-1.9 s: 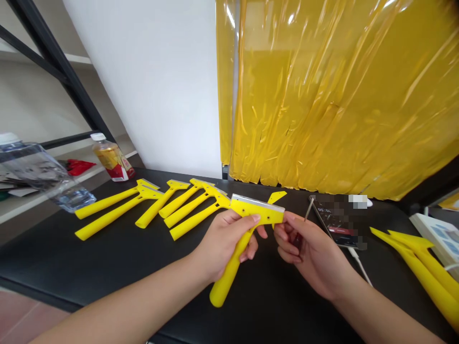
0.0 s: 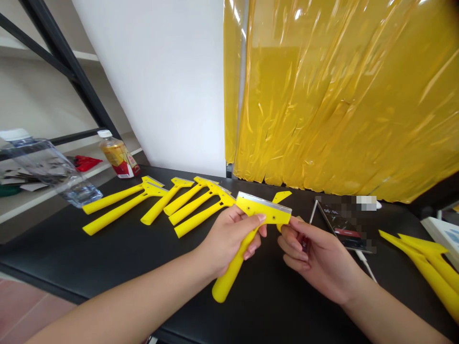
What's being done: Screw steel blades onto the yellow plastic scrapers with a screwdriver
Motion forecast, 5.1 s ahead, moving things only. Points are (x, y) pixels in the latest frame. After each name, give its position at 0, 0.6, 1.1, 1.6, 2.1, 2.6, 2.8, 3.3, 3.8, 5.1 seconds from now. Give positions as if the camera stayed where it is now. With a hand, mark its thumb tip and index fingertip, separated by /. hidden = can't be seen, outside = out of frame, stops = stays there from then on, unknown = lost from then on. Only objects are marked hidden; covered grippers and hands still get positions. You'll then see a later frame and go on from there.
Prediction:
yellow plastic scraper: (242, 246) (247, 250) (247, 251) (244, 247) (232, 236) (229, 229) (232, 233) stops
small screwdriver: (309, 225) (307, 222) (310, 222) (322, 224) (309, 215) (296, 207) (295, 214) (281, 220) (286, 222) (283, 226)
left hand: (267, 213)/(262, 222) (273, 220)/(269, 237) (274, 222)/(268, 233) (270, 217)/(264, 229) (254, 201)/(249, 220) (249, 195)/(243, 212) (252, 198)/(247, 215) (258, 204)/(248, 220) (255, 201)/(248, 218) (255, 202)/(246, 218)
right hand: (292, 218)/(299, 244) (282, 225)/(285, 236) (285, 225)/(288, 233) (292, 221)/(293, 241) (293, 216)/(288, 217) (298, 209)/(298, 208) (297, 210)/(295, 210) (278, 222)/(276, 222) (284, 222)/(282, 222) (283, 226)/(281, 226)

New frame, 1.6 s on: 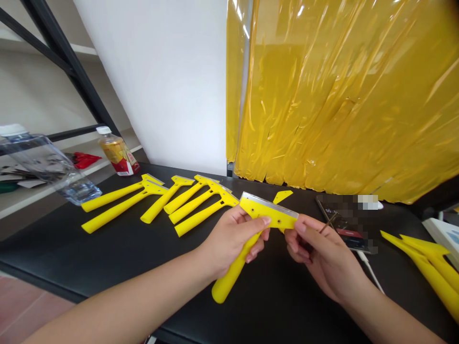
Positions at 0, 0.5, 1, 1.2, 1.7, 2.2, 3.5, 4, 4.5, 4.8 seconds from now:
yellow plastic scraper: (245, 247) (234, 235) (230, 228) (233, 233) stops
small screwdriver: (326, 225) (312, 215) (298, 207) (297, 213) (283, 220) (288, 222) (285, 226) (287, 228) (288, 229) (292, 227)
left hand: (273, 217)/(266, 229) (256, 201)/(250, 219) (250, 194)/(244, 212) (254, 197)/(249, 215) (260, 203)/(250, 220) (257, 200)/(249, 217) stops
right hand: (295, 221)/(296, 242) (296, 215)/(290, 217) (301, 209)/(300, 207) (300, 210)/(297, 210) (280, 221)/(278, 221) (286, 222)/(284, 222) (285, 226)/(283, 226) (283, 234)/(278, 230) (285, 234)/(280, 231) (291, 228)/(287, 226)

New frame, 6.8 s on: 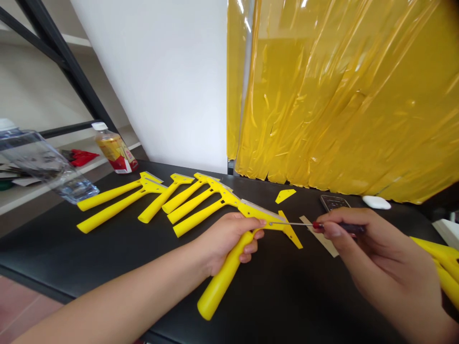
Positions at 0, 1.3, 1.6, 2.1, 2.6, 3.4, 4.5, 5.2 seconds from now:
yellow plastic scraper: (236, 255) (236, 221) (236, 221) (235, 220) (236, 220) (244, 211) (240, 207) (228, 226)
small screwdriver: (318, 226) (301, 232) (300, 231) (298, 230) (299, 233) (287, 230) (293, 231) (274, 249)
left hand: (268, 223)/(258, 234) (257, 208)/(241, 226) (256, 208)/(240, 227) (256, 207)/(241, 224) (256, 207)/(240, 224) (260, 212)/(245, 229) (256, 205)/(236, 222) (248, 194)/(247, 198)
right hand: (325, 226)/(320, 221) (304, 239)/(312, 243) (304, 240)/(314, 247) (302, 239)/(308, 246) (295, 240)/(302, 242) (289, 232)/(291, 251) (295, 238)/(300, 250) (272, 240)/(263, 236)

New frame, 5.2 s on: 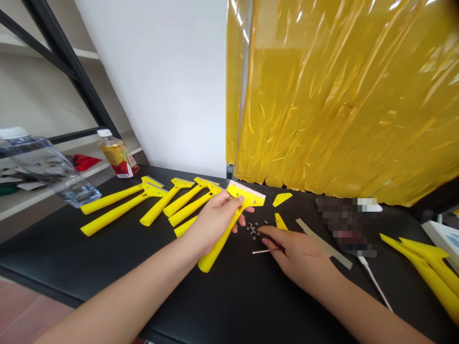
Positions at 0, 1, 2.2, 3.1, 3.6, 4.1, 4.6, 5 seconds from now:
yellow plastic scraper: (227, 227) (254, 253) (228, 223) (229, 223) (231, 227) (233, 232) (236, 246) (236, 245)
small screwdriver: (271, 250) (322, 229) (295, 218) (292, 219) (294, 225) (314, 226) (296, 229) (293, 235)
left hand: (246, 197)/(245, 201) (282, 234)/(274, 247) (245, 193)/(239, 199) (247, 195)/(243, 199) (250, 198)/(246, 204) (252, 205)/(251, 211) (262, 214)/(259, 222) (263, 215)/(258, 225)
right hand: (269, 241)/(261, 238) (290, 225)/(278, 239) (295, 217)/(296, 216) (291, 219)/(291, 217) (289, 226)/(289, 228) (313, 231)/(312, 224) (298, 239)/(295, 229) (295, 242)/(294, 238)

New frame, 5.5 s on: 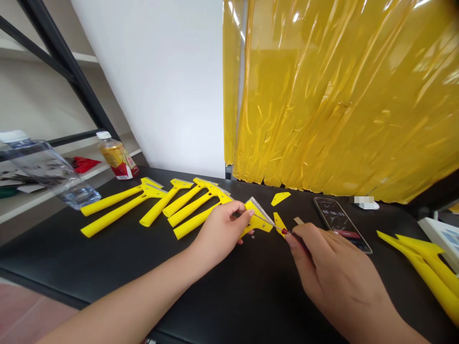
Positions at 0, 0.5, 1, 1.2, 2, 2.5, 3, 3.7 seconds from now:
yellow plastic scraper: (248, 226) (248, 222) (249, 222) (248, 221) (249, 219) (249, 216) (248, 209) (245, 208)
left hand: (256, 210)/(253, 221) (256, 209)/(252, 220) (255, 208)/(251, 219) (255, 208)/(253, 218) (255, 208)/(253, 220) (252, 206)/(251, 218) (252, 208)/(253, 211) (251, 209)/(256, 206)
right hand: (290, 238)/(294, 241) (288, 240)/(293, 246) (287, 241)/(288, 246) (289, 236)/(286, 228) (288, 238)/(292, 241) (287, 238)/(292, 243) (285, 237)/(290, 245) (286, 227)/(287, 251)

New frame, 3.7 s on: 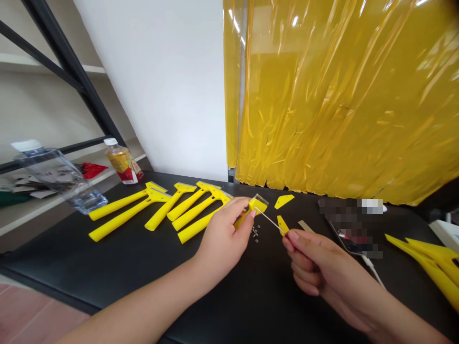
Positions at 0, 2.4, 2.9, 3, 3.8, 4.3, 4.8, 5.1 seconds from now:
yellow plastic scraper: (248, 212) (134, 220) stops
small screwdriver: (283, 231) (300, 254) (287, 232) (294, 235) (308, 233) (309, 223) (290, 233) (288, 235)
yellow plastic scraper: (433, 274) (289, 249) (239, 252) (238, 251) (236, 247) (239, 256) (243, 270) (244, 272)
steel blade: (306, 227) (306, 227) (305, 228) (305, 228) (303, 229) (302, 219) (284, 242) (283, 243)
yellow plastic clamp plate: (283, 226) hidden (281, 230) (288, 239) (293, 249) (293, 249) hidden hidden
left hand: (254, 213)/(259, 210) (273, 219)/(291, 227) (255, 223)/(253, 225) (257, 224)/(257, 226) (256, 221)/(254, 227) (264, 230)/(262, 236) (282, 247)/(275, 256) (284, 251)/(276, 262)
right hand: (290, 231)/(291, 256) (294, 264)/(307, 270) (286, 235)/(288, 233) (288, 242)/(290, 240) (307, 235)/(313, 238) (302, 223)/(309, 235) (276, 238)/(292, 245) (275, 242)/(290, 248)

